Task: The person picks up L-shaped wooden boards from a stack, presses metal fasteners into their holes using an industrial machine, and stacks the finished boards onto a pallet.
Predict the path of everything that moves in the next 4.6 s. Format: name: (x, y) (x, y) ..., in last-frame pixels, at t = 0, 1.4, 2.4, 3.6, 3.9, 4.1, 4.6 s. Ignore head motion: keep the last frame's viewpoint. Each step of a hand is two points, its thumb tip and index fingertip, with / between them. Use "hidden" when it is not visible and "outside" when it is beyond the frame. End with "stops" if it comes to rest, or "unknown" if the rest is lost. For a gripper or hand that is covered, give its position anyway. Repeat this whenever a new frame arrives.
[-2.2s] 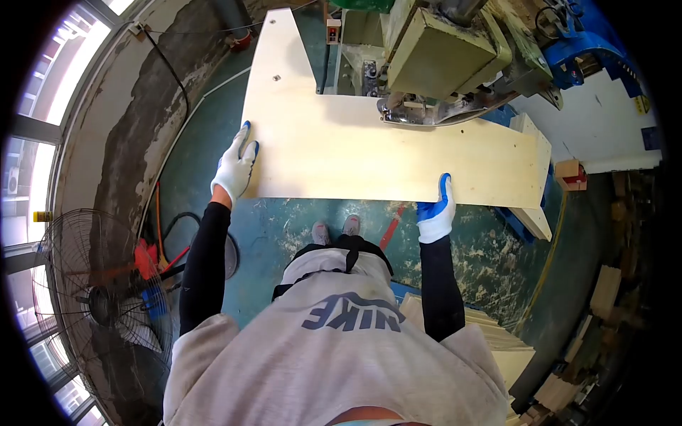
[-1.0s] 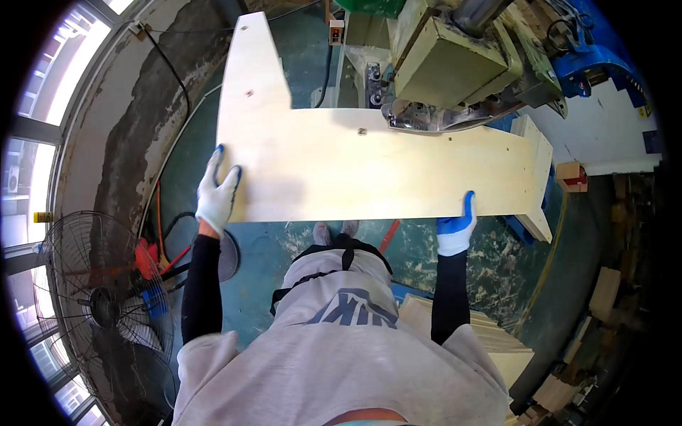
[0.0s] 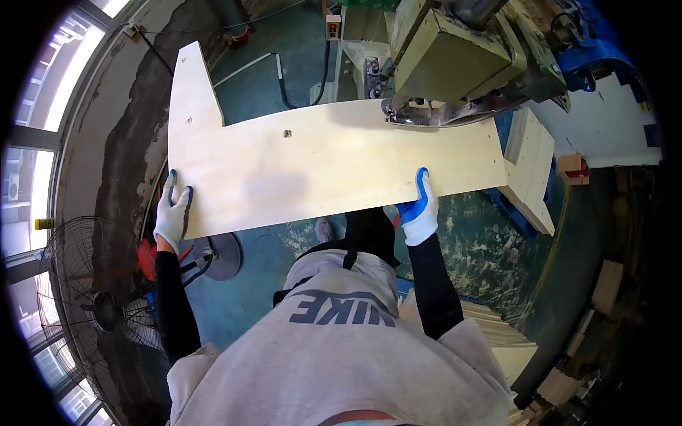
pale L-shaped plywood board: (304, 168) (258, 172) (259, 161) (238, 168) (236, 170) (238, 169) (236, 161)
left hand: (187, 188)/(174, 172) (134, 195)/(133, 190) (135, 178)/(135, 178) (120, 206)/(123, 204) (117, 204)/(120, 202) (121, 206)/(123, 204) (116, 190)/(119, 189)
right hand: (426, 172)/(414, 162) (406, 186)/(400, 172) (399, 181)/(402, 172) (373, 166)/(372, 157) (369, 168)/(369, 161) (371, 160)/(370, 153) (369, 166)/(369, 160)

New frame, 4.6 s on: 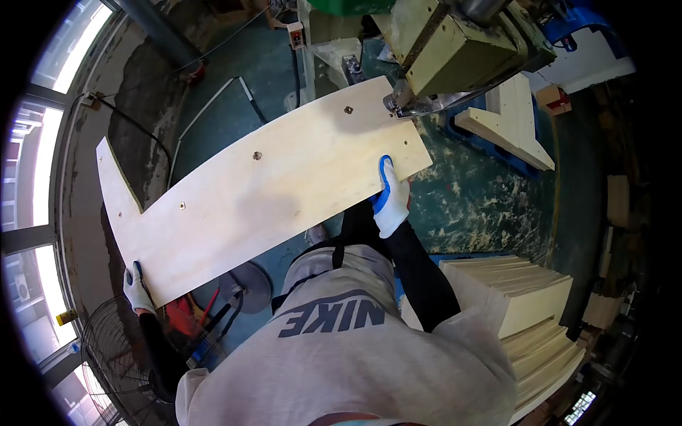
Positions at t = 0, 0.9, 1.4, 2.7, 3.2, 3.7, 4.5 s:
pale L-shaped plywood board: (254, 198) (245, 189) (243, 184) (195, 246) (298, 198) (339, 250) (349, 254)
left hand: (134, 264)/(135, 262) (139, 275)/(141, 274) (134, 268)/(134, 265) (107, 328)/(112, 325) (264, 210)/(256, 215) (321, 260)/(313, 263) (337, 265)/(328, 269)
right hand: (389, 165)/(384, 158) (377, 138)/(368, 138) (376, 137)/(366, 140) (326, 172)/(316, 173) (485, 120)/(479, 119) (600, 36)/(590, 23) unknown

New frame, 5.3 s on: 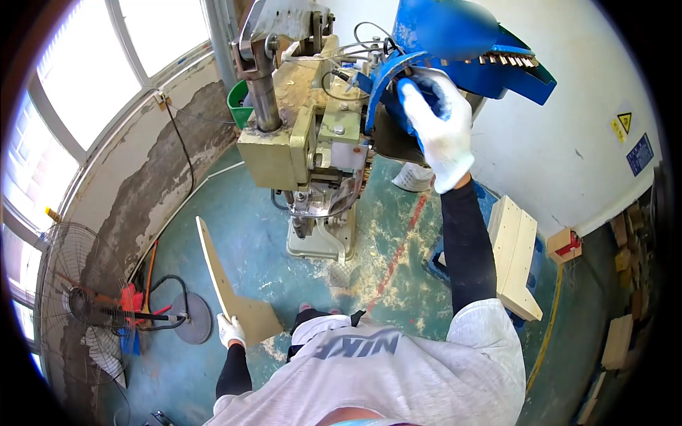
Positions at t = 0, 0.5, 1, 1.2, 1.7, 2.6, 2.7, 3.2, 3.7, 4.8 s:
pale L-shaped plywood board: (249, 317) (249, 317) (302, 310) (387, 311) (531, 268) (502, 243) (501, 243) (503, 244) (495, 235) (495, 235)
left hand: (233, 318)/(227, 317) (233, 315)/(230, 315) (279, 319)/(279, 314) (363, 323)/(363, 316) (497, 312)/(493, 321) (499, 245)/(492, 237) (500, 245)/(493, 234) (505, 245)/(497, 233) (511, 286)/(502, 284) outside
right hand: (406, 87)/(405, 81) (481, 176)/(481, 162) (423, 295)/(420, 297) (433, 322)/(429, 324) (527, 287)/(525, 282) (515, 267)/(519, 263) (521, 266)/(527, 263) (523, 267)/(528, 269) (525, 280)/(523, 280) (488, 418)/(479, 418)

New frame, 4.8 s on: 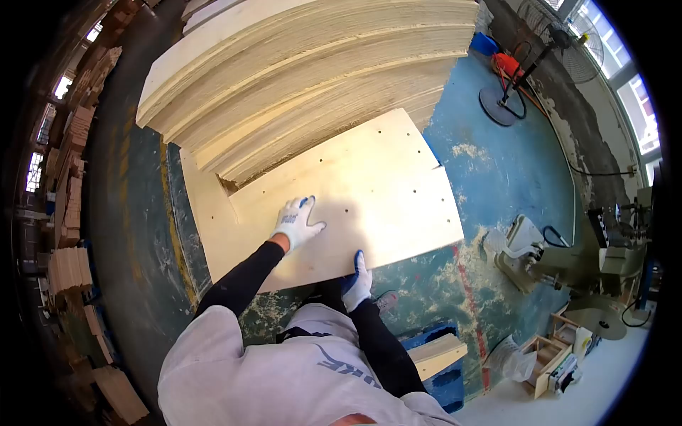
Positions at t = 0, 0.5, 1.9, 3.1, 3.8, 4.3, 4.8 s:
knotty L-shaped plywood board: (341, 236) (387, 313) (540, 252) (575, 250) (603, 216) stops
left hand: (322, 223)/(312, 202) (289, 304)/(290, 287) (544, 233)/(540, 234) (587, 185)/(582, 187) (608, 168)/(605, 175) (610, 177)/(611, 182) (610, 180)/(612, 186)
right hand: (360, 256)/(359, 249) (467, 296)/(453, 286) (499, 299)/(510, 314) (547, 295)/(542, 297) (586, 238)/(582, 247) (590, 241)/(586, 246) (581, 243)/(577, 250)

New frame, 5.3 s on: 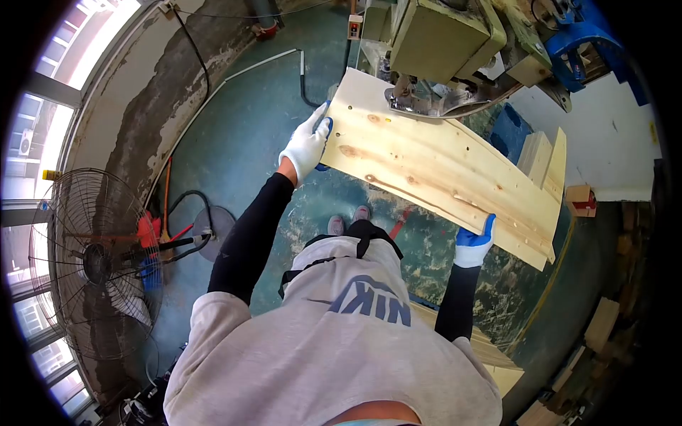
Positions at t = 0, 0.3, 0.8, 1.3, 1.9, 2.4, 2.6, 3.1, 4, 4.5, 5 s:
knotty L-shaped plywood board: (450, 173) (449, 175) (447, 171) (452, 171) (448, 176) (457, 178) (458, 183) (463, 191) stops
left hand: (328, 122)/(327, 105) (324, 123)/(324, 107) (320, 127)/(320, 117) (320, 125)/(317, 116) (320, 127)/(317, 113) (359, 108)/(360, 102) (360, 112)/(362, 108) (351, 122)/(349, 134) stops
right hand: (495, 217)/(489, 204) (489, 224)/(483, 212) (489, 221)/(485, 209) (494, 219)/(488, 207) (476, 222)/(468, 208) (496, 244)/(492, 231) (490, 252)/(487, 240) (492, 256)/(488, 241) (496, 246)/(491, 232) stops

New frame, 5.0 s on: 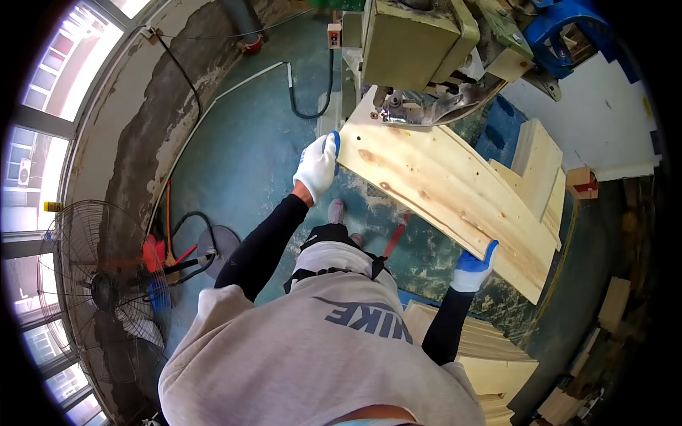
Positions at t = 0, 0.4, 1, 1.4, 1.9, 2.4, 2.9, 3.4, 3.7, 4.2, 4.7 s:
knotty L-shaped plywood board: (455, 192) (442, 184) (467, 167) (471, 168) (474, 170) (473, 171) (410, 192) (365, 170) (367, 169) (381, 152) (389, 159)
left hand: (334, 135)/(336, 145) (338, 135)/(337, 145) (347, 105)/(352, 119) (353, 116)/(355, 128) (351, 112)/(353, 125) (352, 110)/(355, 124) (253, 185)/(256, 174) (212, 141)/(220, 135) (218, 129)/(226, 124) (238, 110)/(243, 107) (243, 101)/(249, 98)
right hand: (497, 244)/(493, 230) (478, 241)/(471, 228) (501, 224)/(496, 210) (508, 225)/(503, 211) (508, 228)/(503, 215) (507, 228)/(502, 215) (451, 230)/(443, 216) (406, 210)/(398, 197) (405, 213)/(401, 199) (416, 191)/(412, 179) (447, 212)/(441, 196)

